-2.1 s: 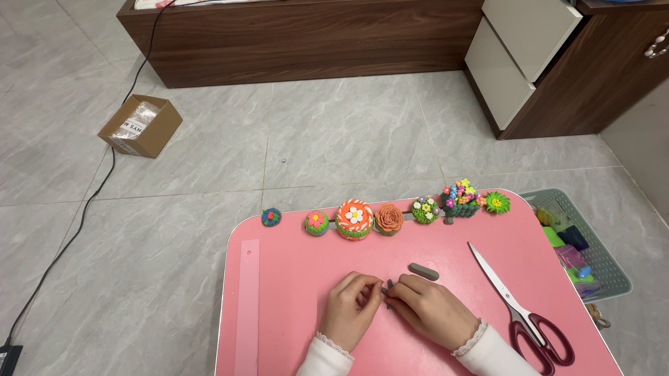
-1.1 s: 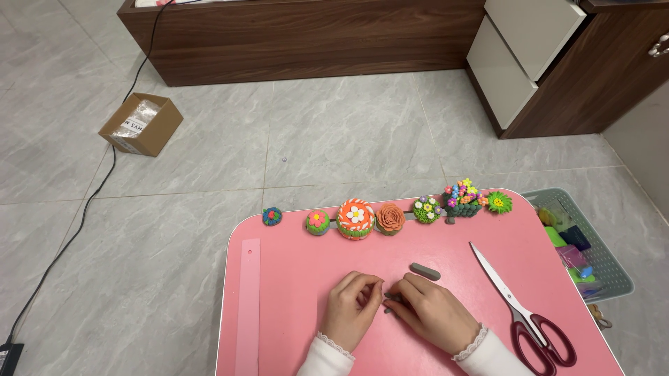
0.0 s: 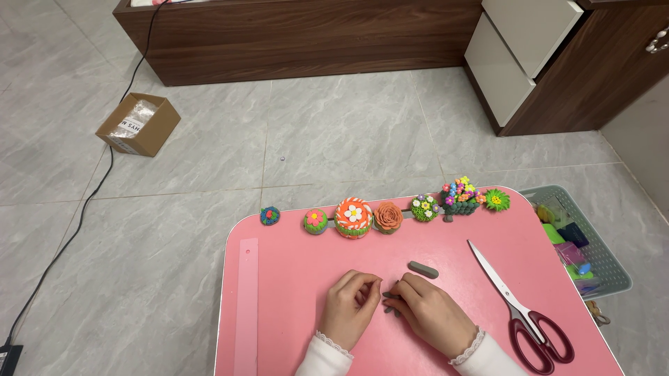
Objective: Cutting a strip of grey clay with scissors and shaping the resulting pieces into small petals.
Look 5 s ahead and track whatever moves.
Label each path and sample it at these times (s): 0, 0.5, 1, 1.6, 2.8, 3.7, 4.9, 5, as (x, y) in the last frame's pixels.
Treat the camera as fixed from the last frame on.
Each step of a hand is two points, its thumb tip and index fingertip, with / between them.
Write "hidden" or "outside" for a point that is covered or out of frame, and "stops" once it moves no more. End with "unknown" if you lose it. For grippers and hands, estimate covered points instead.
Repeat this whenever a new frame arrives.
grey clay flower with petals: (391, 299) (391, 300) (391, 301) (391, 302) (391, 302) (383, 289) stops
left hand: (376, 285)/(381, 285) (376, 285)/(380, 285) (376, 285)/(380, 286) (376, 285)/(380, 287) (376, 285)/(380, 287) (369, 278)/(373, 277) (365, 279)/(371, 271) (365, 279)/(371, 271)
right hand: (389, 300)/(398, 301) (391, 302)/(392, 297) (389, 305)/(394, 302) (388, 304)/(394, 303) (388, 300)/(398, 303) (393, 294)/(386, 289) (384, 291)/(390, 296) (385, 291)/(390, 296)

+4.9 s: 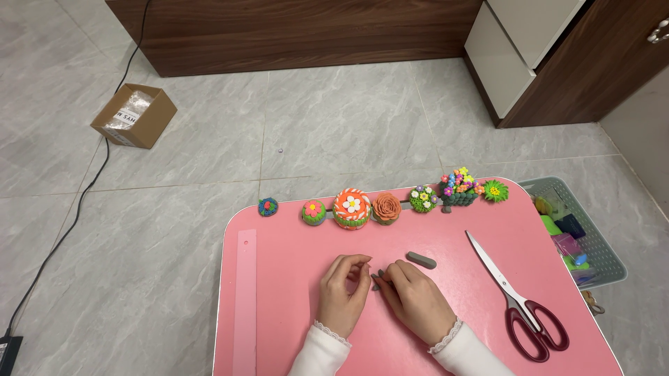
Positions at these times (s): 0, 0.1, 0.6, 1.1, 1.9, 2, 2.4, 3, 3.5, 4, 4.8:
right hand: (383, 281)/(389, 286) (383, 281)/(389, 286) (382, 280)/(392, 287) (382, 281)/(387, 285) (381, 285)/(380, 284) (380, 285)/(376, 282) (374, 279)/(380, 275) (374, 290)/(380, 282) stops

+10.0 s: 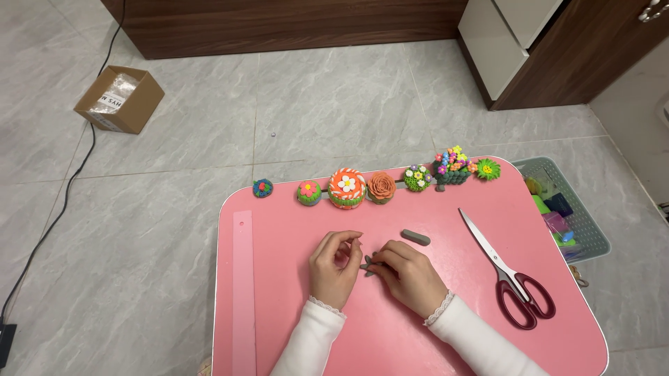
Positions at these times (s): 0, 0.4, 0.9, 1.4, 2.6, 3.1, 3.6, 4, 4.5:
grey clay flower with petals: (372, 265) (374, 262) (375, 261) (372, 242) (378, 266) (376, 264) (372, 258) (371, 256) (362, 237)
left hand: (355, 242)/(360, 237) (352, 241)/(356, 233) (378, 271)/(380, 256) (373, 251)/(370, 242) (376, 261)/(372, 255) (372, 254)/(368, 249) (362, 245)/(357, 239) (369, 265)/(367, 246) (353, 236)/(354, 224)
right hand: (369, 264)/(373, 263) (390, 257)/(386, 241) (415, 246)/(414, 235) (406, 250)/(405, 239) (386, 263)/(381, 260) (387, 257)/(382, 259) (394, 248)/(392, 243) (413, 255)/(410, 241) (413, 236)/(414, 216)

